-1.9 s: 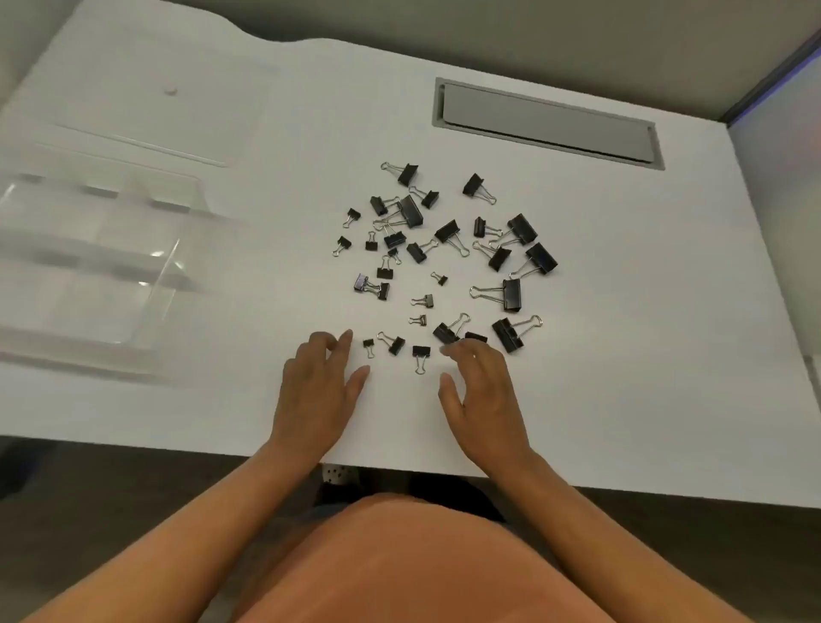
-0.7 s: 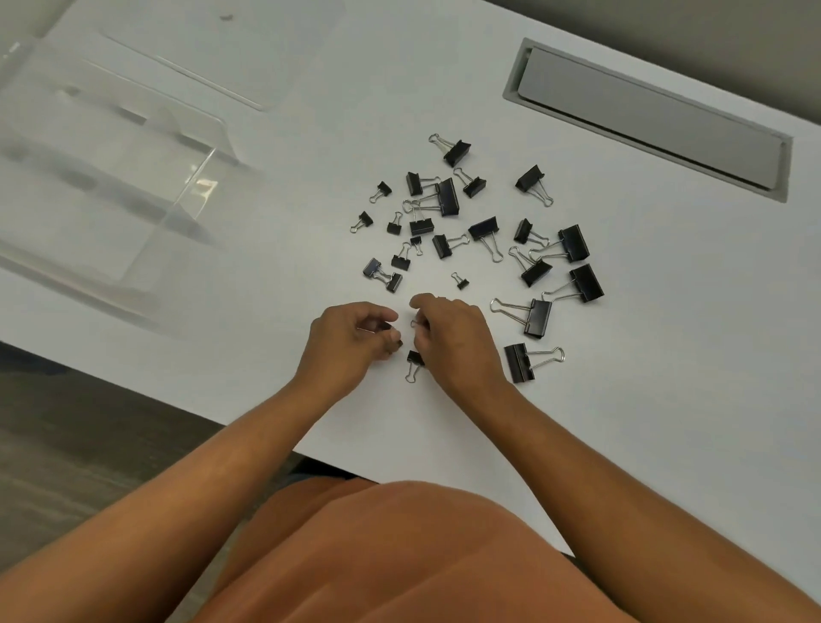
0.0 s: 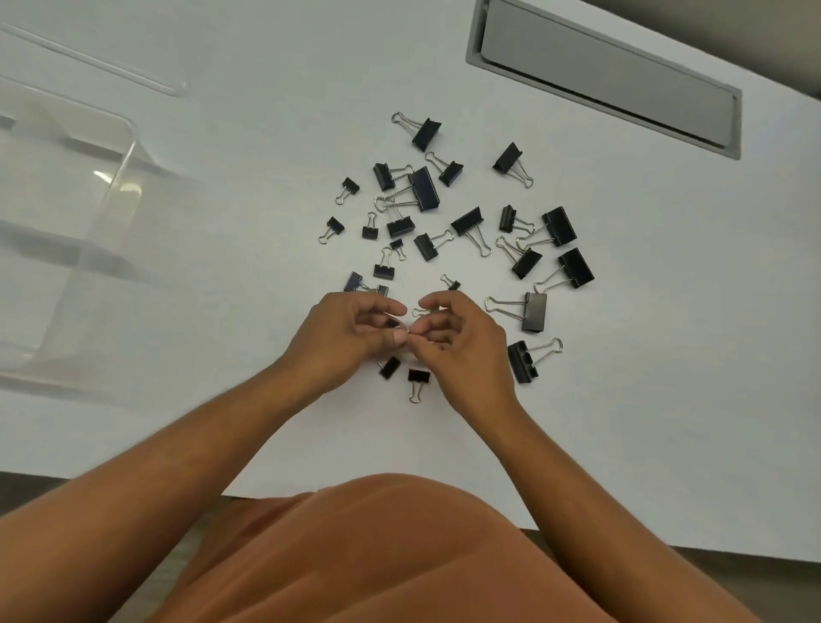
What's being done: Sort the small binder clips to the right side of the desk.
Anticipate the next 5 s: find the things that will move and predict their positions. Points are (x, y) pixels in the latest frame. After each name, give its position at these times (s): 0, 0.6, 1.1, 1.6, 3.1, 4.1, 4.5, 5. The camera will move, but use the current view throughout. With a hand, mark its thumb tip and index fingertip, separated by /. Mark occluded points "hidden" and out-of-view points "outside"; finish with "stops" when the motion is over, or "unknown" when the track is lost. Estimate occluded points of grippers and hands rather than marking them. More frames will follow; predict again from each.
tiny black binder clip: (390, 321) (363, 300) (345, 306) (357, 324) hidden hidden hidden hidden
tiny black binder clip: (407, 329) (383, 315) (364, 321) (377, 341) (686, 375) hidden hidden (699, 424)
tiny black binder clip: (453, 285) (438, 276) hidden hidden hidden hidden hidden (701, 407)
tiny black binder clip: (396, 245) (396, 245) (392, 248) (410, 272) (695, 369) hidden hidden (708, 422)
left hand: (404, 334)/(403, 313) (378, 310)/(376, 298) (361, 314)/(356, 302) (371, 332)/(371, 319) (678, 370)/(684, 367) (644, 394)/(647, 363) (646, 413)/(639, 369) (562, 426)/(566, 402)
right hand: (408, 335)/(423, 306) (446, 281)/(441, 276) (409, 252)/(393, 239) (431, 273)/(411, 263) (708, 369)/(699, 362) (672, 399)/(671, 376) (691, 428)/(688, 407) (629, 412)/(614, 404)

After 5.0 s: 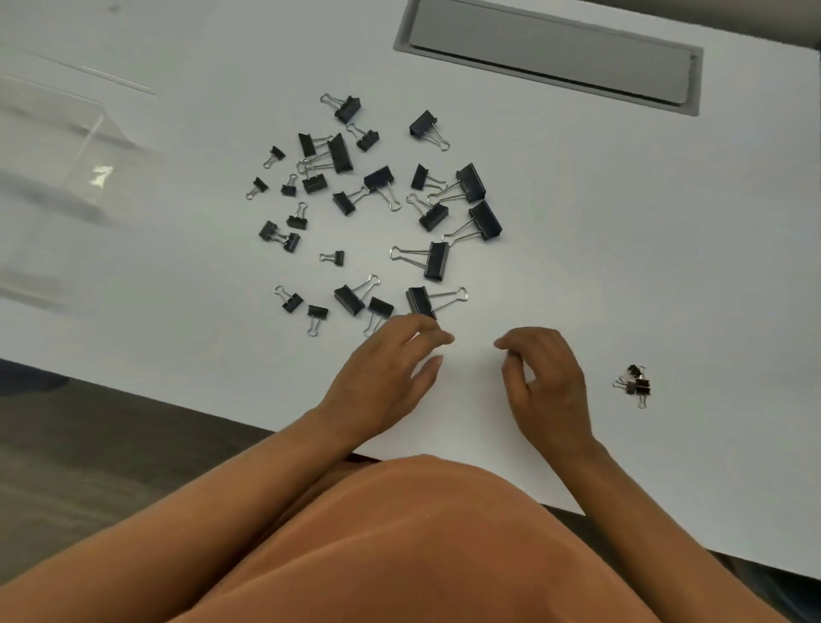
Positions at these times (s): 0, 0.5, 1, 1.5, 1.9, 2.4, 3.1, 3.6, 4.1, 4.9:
small black binder clip: (337, 258) (340, 258) (280, 243) (232, 214) (229, 203) hidden hidden hidden hidden hidden
small black binder clip: (289, 189) (289, 189) (289, 189) (281, 191) (285, 192) (225, 197) (238, 186) (249, 184) (234, 180) (360, 242)
small black binder clip: (276, 154) (276, 154) (276, 154) (276, 154) (276, 154) (276, 154) (276, 154) (276, 154) (258, 164) (371, 248)
left hand: (435, 356)/(445, 336) (279, 292)/(284, 279) (254, 226)/(277, 241) (211, 206)/(216, 205) (225, 207)/(215, 195) (231, 211)/(226, 190) (242, 194)/(242, 178) (255, 191)/(256, 173) (244, 190)/(235, 171) (368, 264)/(360, 226)
right hand: (520, 354)/(505, 345) (336, 266)/(335, 251) (267, 248)/(270, 222) (270, 193)/(282, 193) (290, 200)/(278, 191) (233, 197)/(238, 156) (258, 188)/(254, 168) (299, 159)/(277, 138) (270, 170)/(264, 163) (380, 268)/(383, 257)

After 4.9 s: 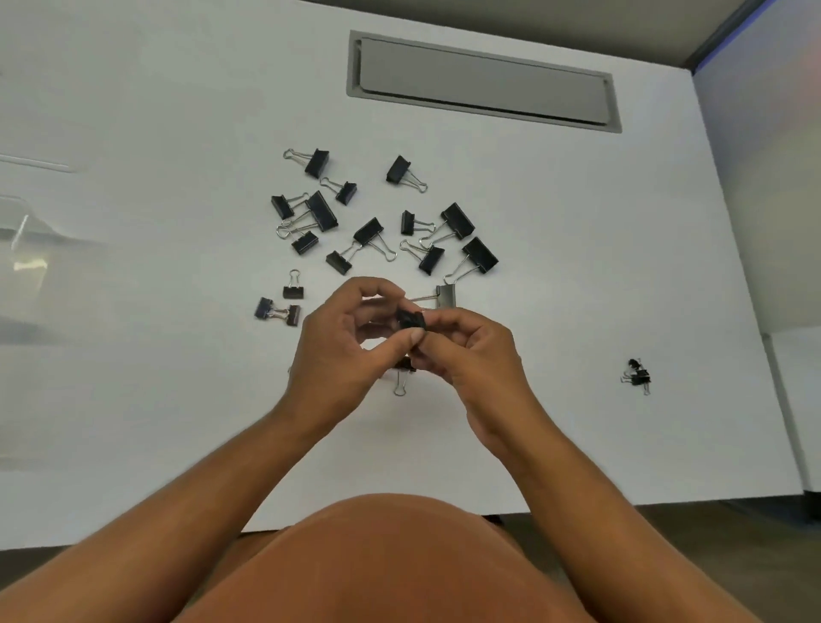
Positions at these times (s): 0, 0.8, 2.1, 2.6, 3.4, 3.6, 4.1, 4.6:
small black binder clip: (408, 317) (556, 363) hidden hidden (544, 387) stops
small black binder clip: (417, 320) (572, 373) hidden (549, 394) (564, 398) stops
small black binder clip: (309, 380) (309, 380) (309, 380) (309, 380) (286, 387) (259, 356) (209, 343) (211, 331)
small black binder clip: (340, 384) (340, 384) (340, 384) (340, 384) (304, 381) (294, 380) (235, 354) (226, 342)
small black binder clip: (293, 315) (293, 315) (293, 315) (293, 315) (293, 315) (293, 315) (288, 317) (309, 326)
left hand: (414, 335)/(400, 299) (557, 372)/(555, 358) (511, 410)/(516, 376) (456, 424)/(463, 406) (297, 398)/(281, 382) (266, 365)/(265, 360) (224, 339)/(235, 332) (234, 348)/(225, 313)
right hand: (420, 334)/(418, 321) (581, 380)/(578, 365) (545, 406)/(530, 379) (553, 403)/(537, 377) (325, 400)/(319, 397) (297, 372)/(296, 366) (270, 326)/(261, 309) (289, 338)/(281, 312)

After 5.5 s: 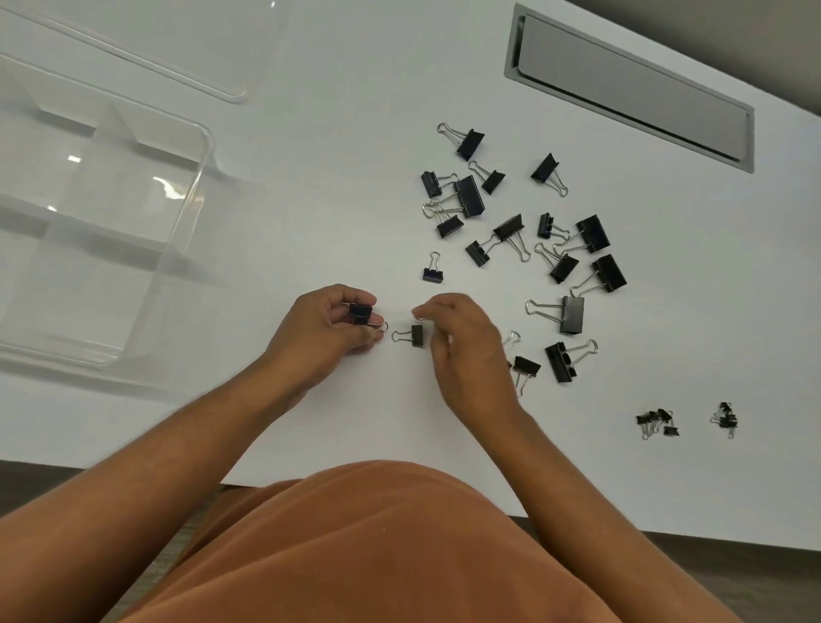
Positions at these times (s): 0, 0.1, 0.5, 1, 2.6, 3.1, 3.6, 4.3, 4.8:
small black binder clip: (361, 313) (360, 312) (363, 316) (383, 329) (390, 339) hidden hidden hidden hidden
small black binder clip: (417, 335) (405, 338) (416, 348) (416, 319) (396, 298) hidden hidden hidden hidden
small black binder clip: (432, 275) (432, 275) (432, 275) (432, 275) (424, 301) hidden hidden hidden hidden
bunch of small black binder clips: hidden hidden hidden hidden (393, 315) (545, 357) (626, 358) (705, 360) (707, 358)
left hand: (373, 335)/(373, 308) (376, 334)/(373, 307) (379, 335)/(377, 312) (373, 314)/(389, 309) (369, 280)/(405, 286) (548, 330)/(569, 345) (776, 368)/(738, 337) (685, 364)/(683, 334) (697, 395)/(678, 362)
right hand: (441, 327)/(421, 310) (417, 342)/(406, 321) (408, 353)/(404, 346) (409, 318)/(415, 314) (427, 304)/(421, 289) (541, 350)/(550, 318) (725, 360)/(689, 348) (719, 352)/(709, 342) (705, 367)/(701, 351)

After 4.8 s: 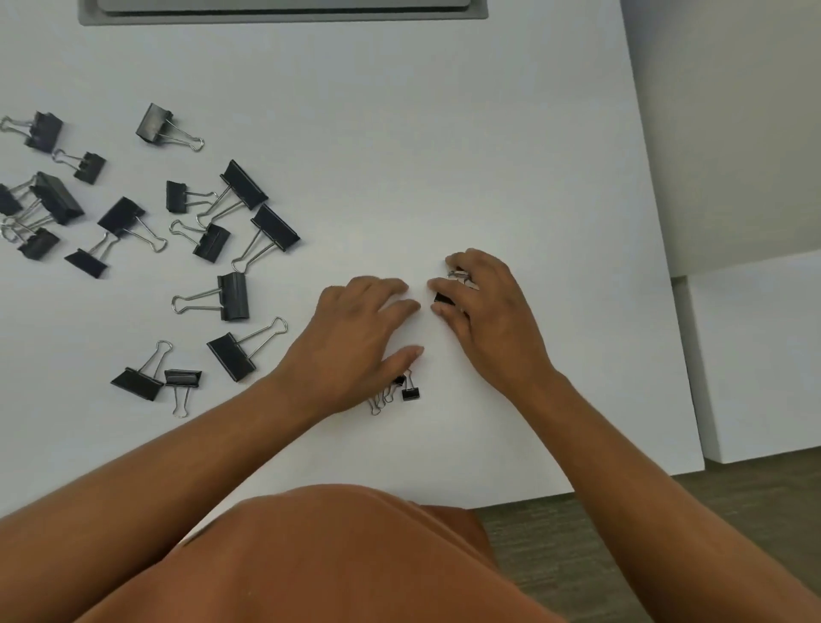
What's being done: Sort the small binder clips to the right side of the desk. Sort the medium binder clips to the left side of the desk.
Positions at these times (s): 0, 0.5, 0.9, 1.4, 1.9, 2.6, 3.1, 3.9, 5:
bunch of small black binder clips: (453, 286) (480, 281) (486, 282) (495, 283) stops
medium black binder clip: (182, 378) (182, 378) (182, 378) (182, 378) (112, 365) (26, 328) outside outside outside
medium black binder clip: (86, 263) (86, 263) (86, 263) (86, 263) (86, 263) (86, 263) (84, 273) outside outside
medium-large black binder clip: (137, 384) (137, 384) (137, 384) (143, 384) (79, 346) (62, 346) stops
left hand: (414, 345)/(406, 306) (394, 401)/(398, 361) (351, 399)/(354, 368) (144, 402)/(123, 370) (51, 361)/(45, 310) (42, 376)/(41, 336) (31, 373)/(39, 346) outside outside
right hand: (442, 300)/(441, 281) (477, 301)/(453, 285) (446, 300)/(432, 281) (155, 419)/(138, 377) (125, 384)/(97, 347) (31, 343)/(33, 308) (87, 280)/(55, 271) outside (84, 183)/(75, 165)

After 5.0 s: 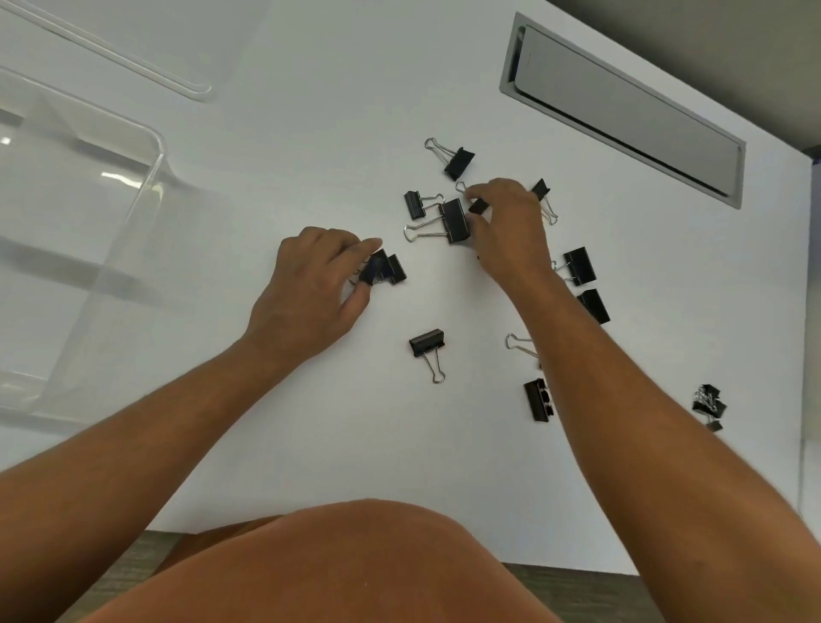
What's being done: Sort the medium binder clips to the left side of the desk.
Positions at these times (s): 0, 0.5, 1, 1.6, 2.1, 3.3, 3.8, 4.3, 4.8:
medium black binder clip: (369, 271) (366, 267) (337, 272) hidden hidden (354, 296) stops
medium black binder clip: (381, 263) (381, 263) (382, 271) (384, 281) (373, 286) stops
medium black binder clip: (478, 206) (413, 201) (347, 213) hidden hidden (382, 264) stops
medium black binder clip: (414, 204) (384, 212) (350, 220) (367, 252) hidden (371, 244) stops
large black binder clip: (454, 221) hidden hidden (453, 234) (510, 259) hidden (656, 277) stops
large black binder clip: (579, 266) (579, 266) (579, 266) (579, 266) (579, 266) (662, 246) (689, 267) stops
large black binder clip: (594, 306) (594, 306) (594, 306) (594, 306) (594, 306) (641, 271) (681, 297) stops
large black binder clip: (553, 351) (553, 351) (553, 351) (553, 351) (553, 351) (553, 351) (550, 359) (557, 388) (588, 342)
large black binder clip: (539, 401) (539, 401) (539, 401) (539, 401) (539, 401) (539, 401) (539, 401) (544, 406) (588, 348)
left hand: (356, 278)/(366, 241) (355, 282)/(366, 239) (345, 269)/(326, 201) (394, 292)/(395, 231) (389, 288)/(380, 238) (429, 370)/(396, 326) stops
right hand: (476, 218)/(469, 198) (419, 211)/(403, 189) (355, 232)/(328, 184) (440, 254)/(434, 208) (484, 252)/(501, 234) (639, 267)/(634, 243) (547, 373)/(549, 342) (549, 418)/(541, 382) (577, 352)/(585, 324)

